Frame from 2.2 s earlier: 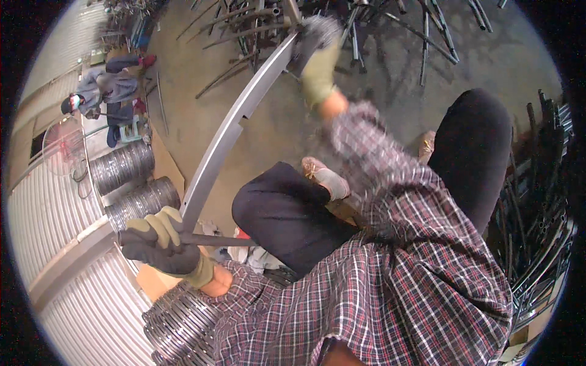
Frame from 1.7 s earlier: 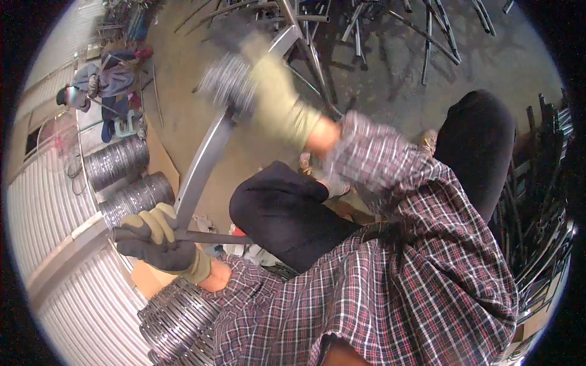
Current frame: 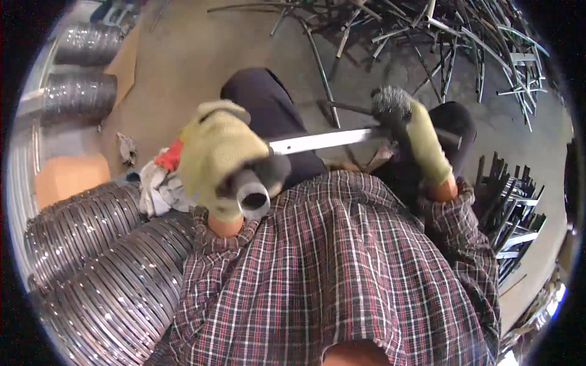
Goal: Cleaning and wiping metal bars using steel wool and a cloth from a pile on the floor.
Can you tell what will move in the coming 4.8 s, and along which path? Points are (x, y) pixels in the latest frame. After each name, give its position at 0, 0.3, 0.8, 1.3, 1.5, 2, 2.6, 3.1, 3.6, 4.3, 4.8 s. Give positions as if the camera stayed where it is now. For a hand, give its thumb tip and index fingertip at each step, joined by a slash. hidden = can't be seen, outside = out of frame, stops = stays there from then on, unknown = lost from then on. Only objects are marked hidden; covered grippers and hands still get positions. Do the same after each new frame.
H-shaped metal frame: (325, 140) (351, 184) (359, 174) (341, 200) (351, 194) (368, 173) (303, 221) (323, 208) (304, 220) (374, 170) (362, 186)
steel wool ball: (391, 108) (263, 195) (292, 200) (409, 153) (390, 154) (298, 202) (333, 203) (367, 184) (353, 229) (339, 232) (405, 145)
left hand: (274, 183)/(258, 150) (321, 288)/(327, 246) (296, 262)/(275, 248) (319, 258)/(314, 247) (323, 255)/(316, 253) (326, 255)/(327, 244) (302, 257)/(301, 242) (296, 263)/(292, 244) (285, 267)/(275, 242) (306, 264)/(292, 232) (304, 225)/(315, 221)
right hand: (377, 110)/(375, 101) (281, 208)/(259, 180) (308, 217)/(285, 189) (410, 164)/(401, 155) (398, 160)/(386, 150) (311, 213)/(289, 170) (344, 209)/(322, 172) (366, 198)/(349, 169) (369, 246)/(333, 205) (363, 251)/(317, 201) (410, 149)/(402, 130)

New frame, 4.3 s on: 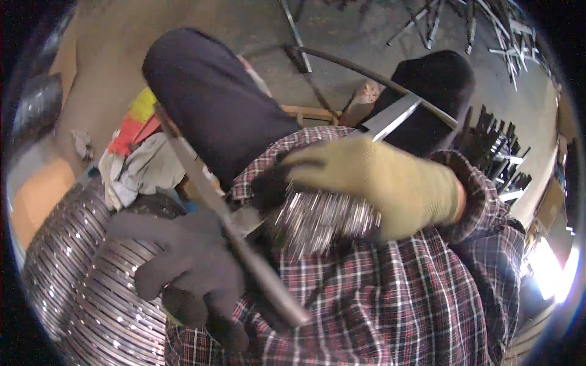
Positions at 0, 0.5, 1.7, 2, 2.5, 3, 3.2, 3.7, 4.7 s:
H-shaped metal frame: (371, 131) (352, 153) (246, 93) (292, 36) outside outside outside outside outside
steel wool ball: (322, 220) (395, 91) (411, 117) (411, 117) (411, 117) hidden hidden hidden hidden
blue cloth: hidden hidden (361, 156) (389, 142) (489, 95) outside outside hidden outside
left hand: (282, 273)/(255, 240) (271, 218)/(286, 218) (239, 95)/(280, 51) (287, 49)/(317, 21) outside unknown
right hand: (354, 237)/(287, 178) (404, 97)/(393, 72) (383, 151)/(385, 155) (370, 105)/(373, 110) (490, 102)/(496, 89) outside outside unknown

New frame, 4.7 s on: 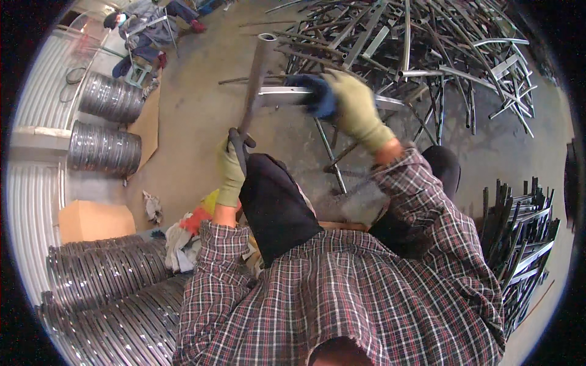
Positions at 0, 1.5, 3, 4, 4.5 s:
H-shaped metal frame: (325, 96) (342, 92) (305, 96) (265, 119) (276, 137)
blue cloth: (316, 96) (371, 107) (402, 105) (358, 108) (350, 113)
left hand: (233, 129)/(250, 143) (240, 113)/(257, 128) (215, 138)/(235, 147) (292, 117)/(288, 114) (312, 129)/(307, 122)
right hand: (328, 98)/(325, 75) (397, 98)/(375, 87) (414, 102)/(407, 98) (347, 97)/(348, 91) (335, 112)/(340, 97)

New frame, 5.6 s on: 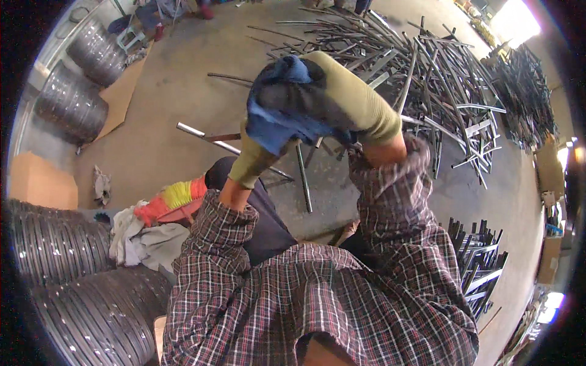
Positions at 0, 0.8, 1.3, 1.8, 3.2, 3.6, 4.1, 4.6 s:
H-shaped metal frame: (252, 139) (240, 136) (225, 129) (242, 124) (199, 110) (196, 110) (179, 119) (210, 124)
blue cloth: (284, 105) (283, 87) (303, 103) (327, 113) (393, 167) (369, 145) (375, 152) (368, 167)
left hand: (297, 132)/(292, 119) (295, 128)/(284, 125) (257, 115)/(250, 113) (252, 113)/(250, 108) (218, 103)/(207, 94) (211, 106)/(202, 102) (193, 113)/(185, 108) (227, 115)/(210, 103)
right hand: (269, 105)/(270, 94) (301, 71)/(291, 71) (287, 121)/(285, 92) (305, 120)/(298, 99) (369, 148)/(372, 141) (341, 133)/(340, 125) (371, 141)/(370, 138) (395, 152)/(388, 145)

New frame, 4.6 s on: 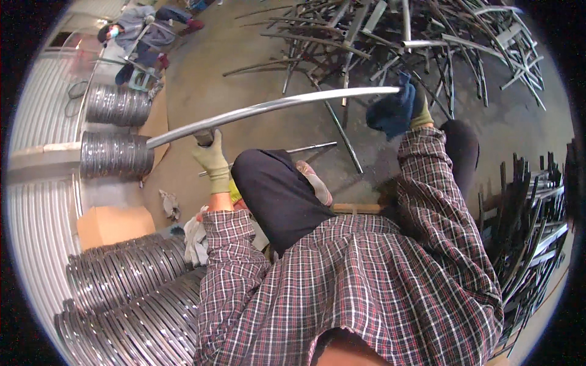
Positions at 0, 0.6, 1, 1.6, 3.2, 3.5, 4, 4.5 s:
H-shaped metal frame: (207, 145) (223, 121) (209, 122) (219, 137) (138, 139) (127, 169) (164, 196) (176, 210)
blue cloth: (392, 110) (387, 78) (392, 92) (390, 59) (419, 68) (330, 94) (398, 93) (374, 115)
left hand: (216, 130)/(198, 128) (232, 109)/(222, 110) (221, 112)/(211, 110) (226, 127)/(222, 131) (151, 131)/(147, 124) (111, 143)/(118, 140) (147, 181)/(160, 179) (155, 206)/(171, 190)
right hand: (414, 83)/(403, 78) (376, 72)/(374, 64) (366, 87)/(362, 72) (381, 60)/(378, 37) (422, 60)/(415, 43) (325, 93)/(324, 75) (378, 99)/(373, 93) (351, 126)/(350, 124)

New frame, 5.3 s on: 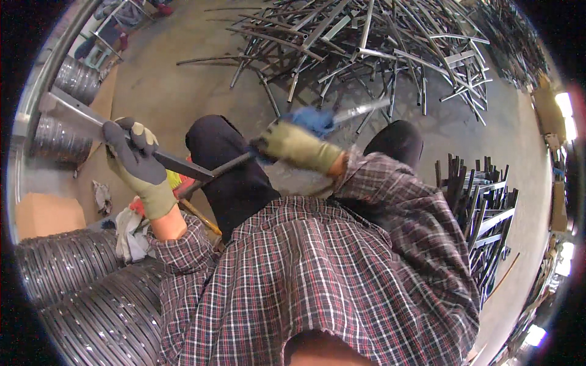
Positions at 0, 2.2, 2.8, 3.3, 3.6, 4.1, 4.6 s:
H-shaped metal frame: (137, 145) (173, 96) (165, 65) (167, 90) (170, 79) (174, 81) (210, 88)
blue cloth: (302, 125) (345, 59) (276, 150) (291, 161) (294, 161) (284, 168) (314, 135)
left hand: (108, 132)/(128, 125) (72, 98)/(94, 96) (63, 80)/(103, 51) (68, 98)/(101, 59) (66, 89)/(110, 59) (76, 91)/(115, 47) (151, 59)/(190, 66)
right hand: (271, 151)/(269, 149) (345, 41)/(338, 48) (263, 155)/(262, 141) (275, 147)/(271, 137) (287, 129)/(278, 122) (276, 176)/(272, 167) (325, 104)/(318, 104)

